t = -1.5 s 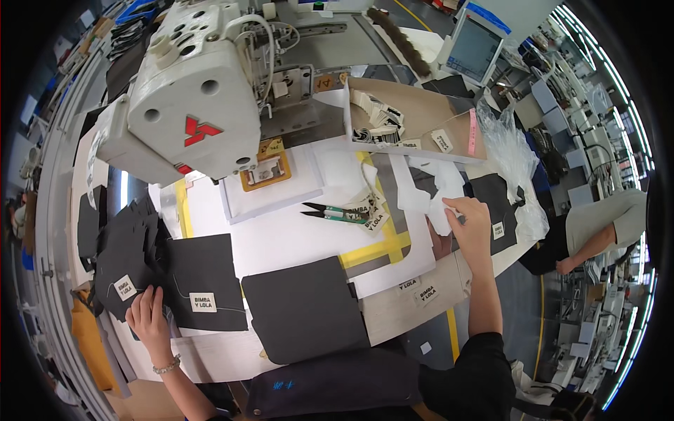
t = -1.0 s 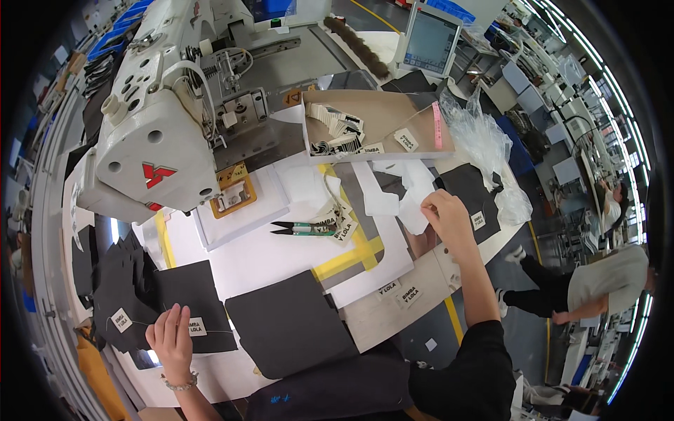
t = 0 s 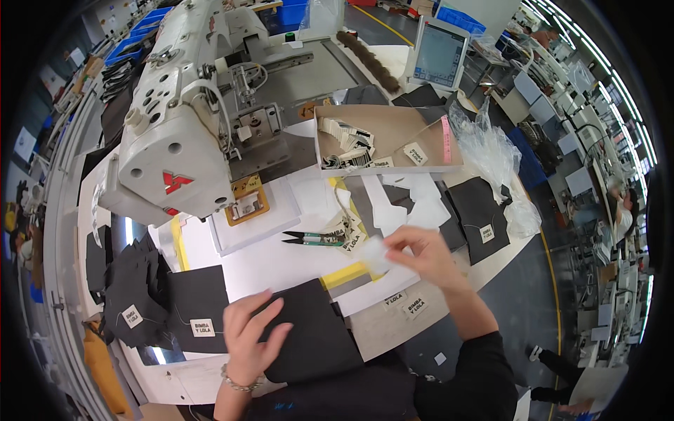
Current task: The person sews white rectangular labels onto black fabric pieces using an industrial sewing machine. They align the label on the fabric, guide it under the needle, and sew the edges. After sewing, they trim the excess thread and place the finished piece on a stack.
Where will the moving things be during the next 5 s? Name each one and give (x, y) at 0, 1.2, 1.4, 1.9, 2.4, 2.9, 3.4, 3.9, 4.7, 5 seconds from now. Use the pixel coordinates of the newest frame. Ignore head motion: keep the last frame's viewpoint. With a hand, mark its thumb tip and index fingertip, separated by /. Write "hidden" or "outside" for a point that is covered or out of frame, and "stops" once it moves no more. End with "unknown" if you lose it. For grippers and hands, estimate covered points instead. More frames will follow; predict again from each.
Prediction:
white backing sheet: (374, 255) (323, 304) (297, 293) (257, 229) (264, 234) (263, 225) (256, 220) hidden hidden hidden
white backing sheet: (376, 256) (330, 308) (385, 241) hidden hidden hidden hidden hidden hidden hidden
left hand: (287, 324)/(279, 303) (303, 307)/(303, 307) (277, 296)/(277, 293) (243, 236)/(242, 231) (248, 251)/(253, 246) (262, 258)/(264, 232) (269, 254)/(256, 220) (285, 245)/(265, 204) (282, 244)/(266, 204) (279, 243)/(269, 202)
right hand: (387, 255)/(380, 245) (345, 315)/(332, 308) (397, 256)/(392, 249) (353, 231)/(351, 204) (296, 228)/(288, 226) (290, 255)/(274, 233) (282, 254)/(269, 226) (281, 252)/(272, 228) (284, 256)/(274, 227) (288, 256)/(275, 228)

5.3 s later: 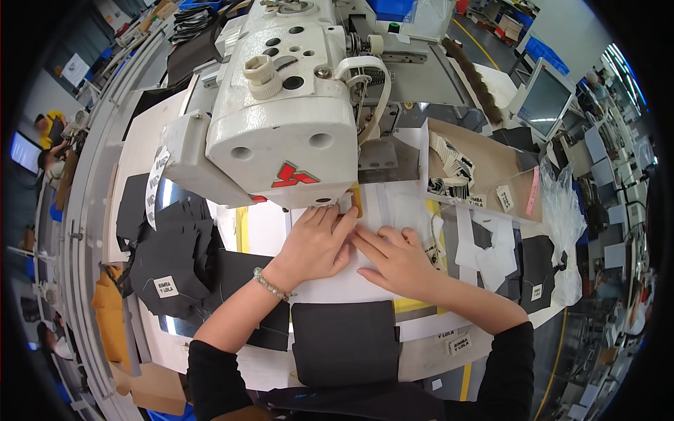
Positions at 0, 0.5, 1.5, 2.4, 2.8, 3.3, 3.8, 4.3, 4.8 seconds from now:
black fabric piece with sewn label: (253, 299) (253, 299) (324, 352) (364, 352) (362, 348) (362, 347) (359, 349) (360, 353) (360, 355)
left hand: (342, 247)/(352, 209) (251, 256)/(257, 234) (278, 343)/(314, 297) (336, 380)/(327, 338) (333, 372)/(322, 327) (333, 371)/(320, 324) (329, 377)/(313, 328) (331, 386)/(319, 337) (333, 386)/(321, 340)
right hand: (366, 273)/(356, 239) (406, 287)/(400, 264) (346, 363)/(332, 344) (399, 360)/(389, 332) (397, 361)/(384, 338) (394, 364)/(383, 338) (395, 362)/(381, 337) (396, 359)/(384, 333) (399, 361)/(387, 334)

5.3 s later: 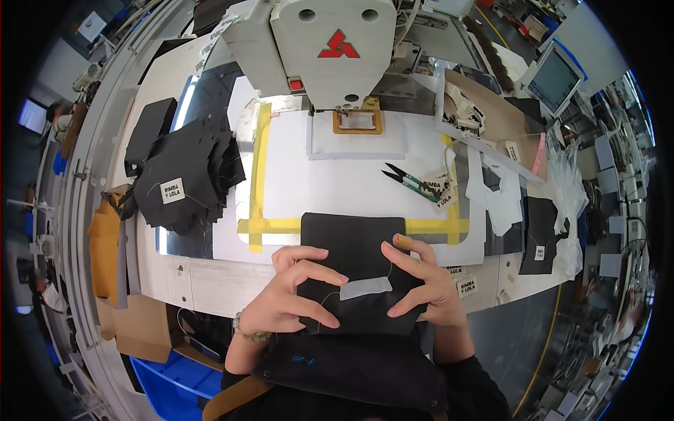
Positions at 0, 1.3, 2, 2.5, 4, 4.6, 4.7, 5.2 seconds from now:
black fabric piece with sewn label: (358, 276) (187, 171) stops
black fabric piece: hidden (353, 266) (352, 266) (352, 267) (365, 271) (354, 251) (357, 250) (415, 168)
left hand: (313, 322)/(333, 330) (349, 238)/(356, 215) (360, 245)/(374, 223) (356, 246)/(368, 229) (357, 237)/(371, 231) (343, 293)/(356, 281) (334, 290)/(344, 281) (362, 204)/(374, 194)
right hand: (403, 313)/(395, 315) (422, 248)/(423, 232) (402, 268)/(399, 247) (394, 285)/(387, 257) (377, 284)/(353, 253) (392, 265)/(381, 217) (396, 264)/(385, 213) (439, 191)/(440, 143)

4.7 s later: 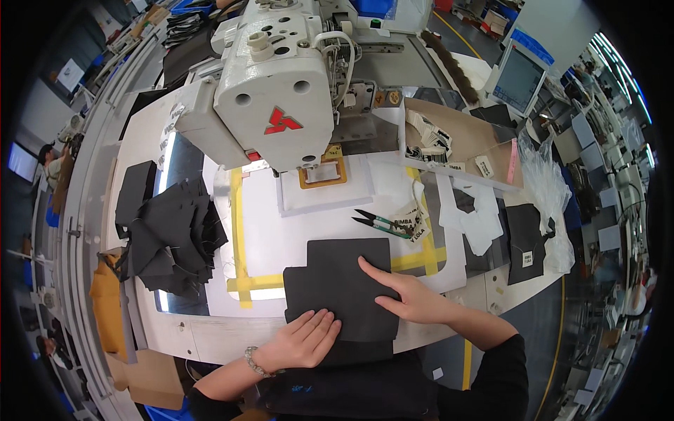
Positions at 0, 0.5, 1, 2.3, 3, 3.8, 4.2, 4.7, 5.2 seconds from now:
black fabric piece: (340, 294) (384, 208) (370, 184) (320, 182) stops
left hand: (324, 333)/(332, 323) (338, 251)/(348, 240) (324, 221)/(333, 213) (292, 223)/(285, 212) (295, 220)/(285, 216) (292, 222)/(291, 210) (291, 221)/(291, 211) unknown
right hand: (380, 301)/(361, 256) (412, 225)/(407, 177) (397, 197)/(388, 151) (365, 215)/(356, 194) (372, 209)/(366, 194) (367, 197)/(359, 176) (370, 196)/(358, 176) (373, 214)/(363, 194) (380, 217)/(373, 196)

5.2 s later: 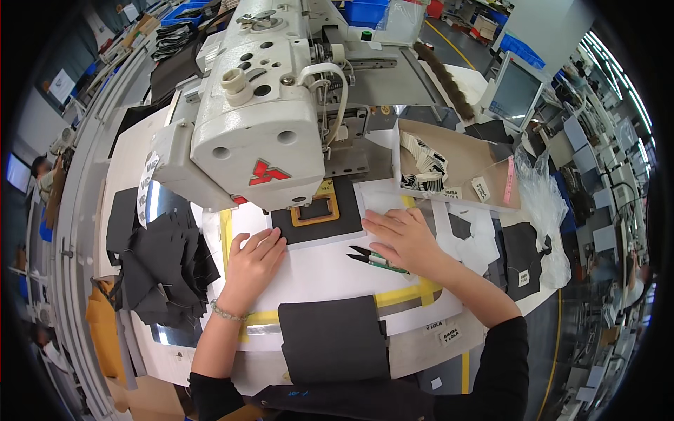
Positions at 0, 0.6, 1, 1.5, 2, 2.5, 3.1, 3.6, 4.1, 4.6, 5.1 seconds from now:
white BIMBA Y LOLA label: hidden (400, 256) (401, 255) (404, 255) (366, 225) (316, 209) stops
left hand: (279, 252)/(281, 241) (278, 250)/(281, 240) (279, 250)/(280, 240) (279, 249)/(282, 240) (283, 253)/(283, 241) (312, 251)/(307, 220) (327, 250)/(312, 210) (312, 250)/(296, 208) (316, 244)/(288, 204) stops
right hand: (375, 247)/(367, 225) (415, 248)/(415, 237) (410, 264)/(407, 248) (403, 266)/(405, 257) (372, 220)/(370, 217) (317, 199)/(321, 198) (318, 197)/(321, 195) (335, 231)/(323, 216) stops

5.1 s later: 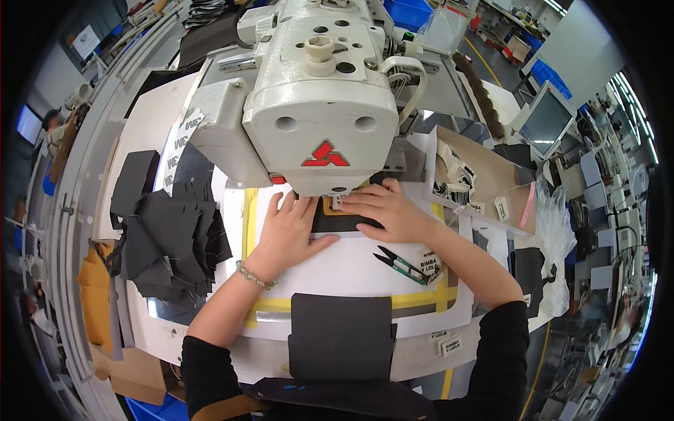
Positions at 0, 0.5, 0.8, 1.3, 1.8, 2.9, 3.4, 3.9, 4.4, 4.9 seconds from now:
white BIMBA Y LOLA label: (341, 201) (341, 201) (339, 195) (336, 192) (337, 196) (333, 206) (329, 205) (326, 208) (337, 207) (338, 206)
left hand: (333, 238)/(315, 194) (330, 239)/(311, 194) (327, 229)/(309, 189) (320, 223)/(309, 192) (306, 231)/(306, 214) (317, 224)/(324, 210) (294, 224)/(293, 207) (297, 223)/(296, 216) (315, 223)/(325, 211) (322, 222)/(333, 209)
right hand: (361, 228)/(345, 208) (359, 227)/(342, 208) (356, 218)/(342, 200) (355, 213)/(341, 195) (364, 224)/(352, 209) (360, 238)/(354, 225) (361, 237)/(356, 225) (361, 238)/(357, 225) (360, 236)/(355, 220) (358, 234)/(354, 219)

